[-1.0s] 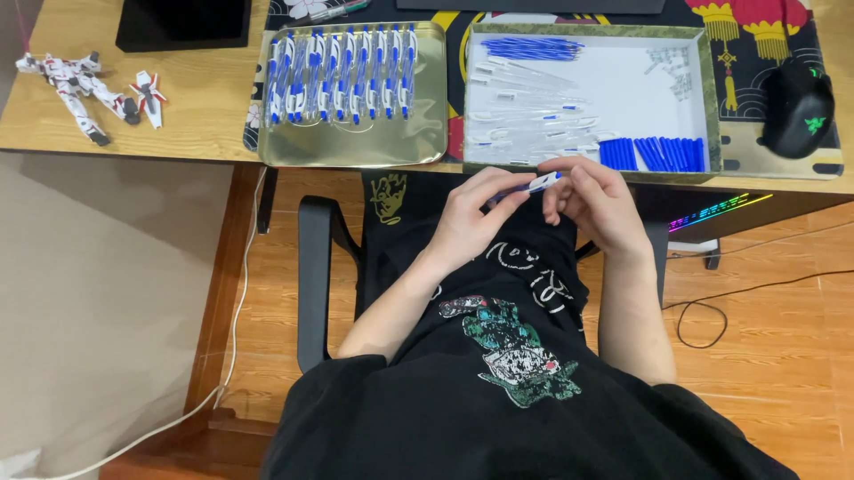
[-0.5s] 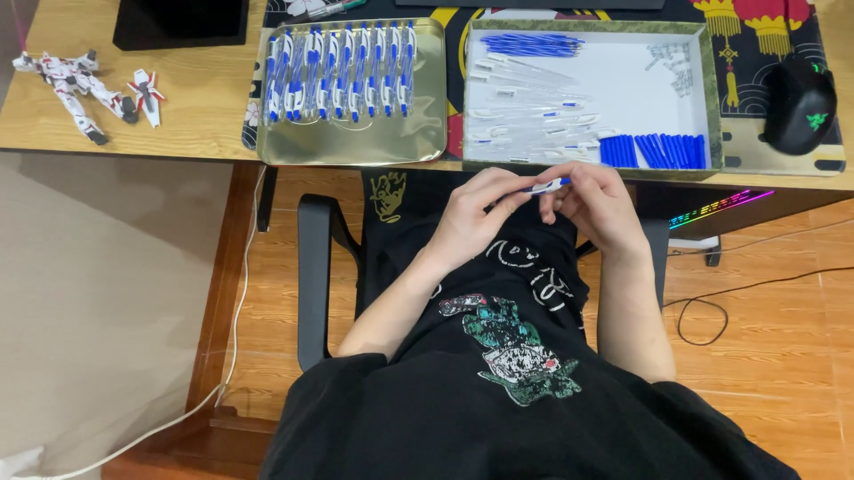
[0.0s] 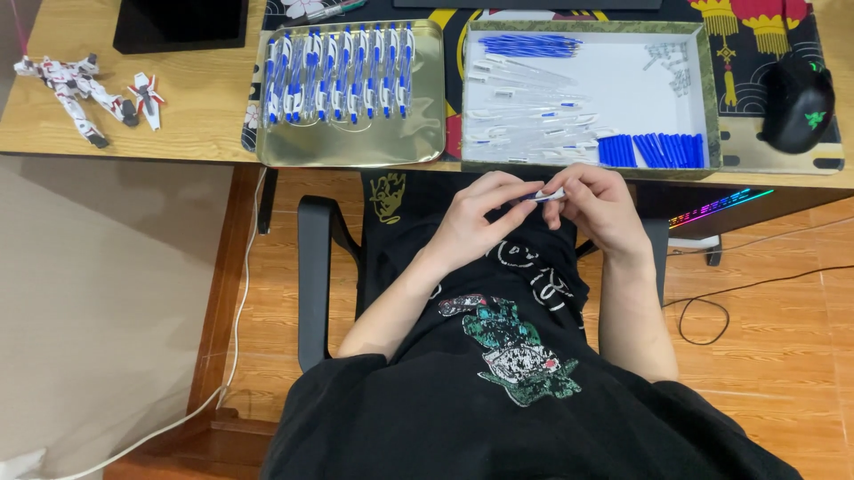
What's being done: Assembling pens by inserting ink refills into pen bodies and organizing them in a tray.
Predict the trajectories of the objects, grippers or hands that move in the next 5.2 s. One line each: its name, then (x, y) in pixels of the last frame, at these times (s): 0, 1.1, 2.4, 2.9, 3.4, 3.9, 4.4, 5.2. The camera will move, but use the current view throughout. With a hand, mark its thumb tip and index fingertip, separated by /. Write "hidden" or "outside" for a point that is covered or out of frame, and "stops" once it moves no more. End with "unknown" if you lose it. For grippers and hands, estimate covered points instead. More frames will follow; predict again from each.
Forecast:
blue and white retractable pen: (532, 199) (535, 199) (521, 193) (412, 134) (425, 102) (427, 92) (417, 67) (413, 65)
black computer mouse: (797, 105) (797, 105) (797, 105) (797, 105) (798, 94) (780, 100) (788, 89) (764, 95)
left hand: (531, 204)/(542, 184) (531, 205)/(543, 184) (523, 193)/(530, 178) (405, 138)/(397, 128) (424, 116)/(428, 100) (426, 113)/(427, 97) (425, 108)/(424, 90) (440, 103)/(437, 77)
right hand: (568, 180)/(548, 186) (565, 179)/(541, 184) (575, 171)/(541, 173) (669, 139)/(642, 141) (782, 84)/(822, 59) (760, 107)/(788, 74) (774, 89)/(799, 56) (753, 98)/(780, 65)

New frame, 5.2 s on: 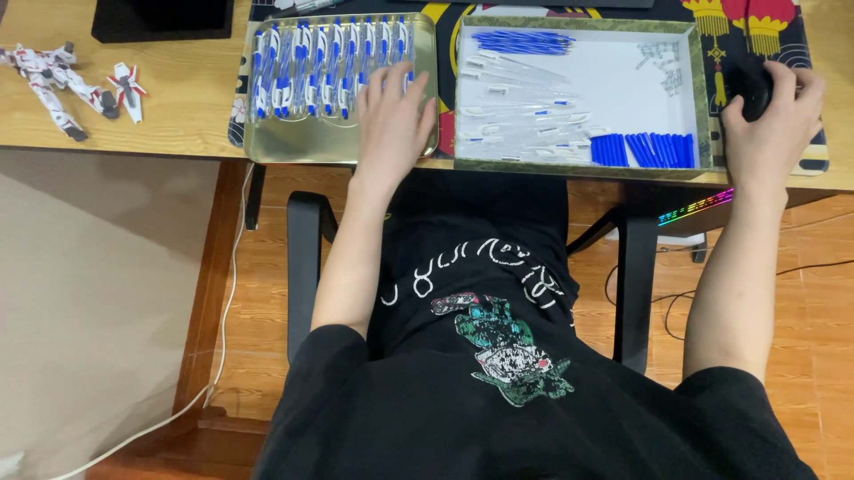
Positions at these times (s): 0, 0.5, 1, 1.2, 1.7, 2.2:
black computer mouse: (753, 97) (761, 99) (758, 100) (759, 99) (755, 101) (785, 94)
left hand: (431, 101)/(427, 74) (472, 159)/(480, 139) (482, 169)/(491, 155) stops
right hand: (742, 100)/(768, 67) (749, 99)/(774, 68) (748, 99)/(771, 69) (745, 102)/(774, 67) (741, 101)/(763, 70) (768, 95)/(797, 64)

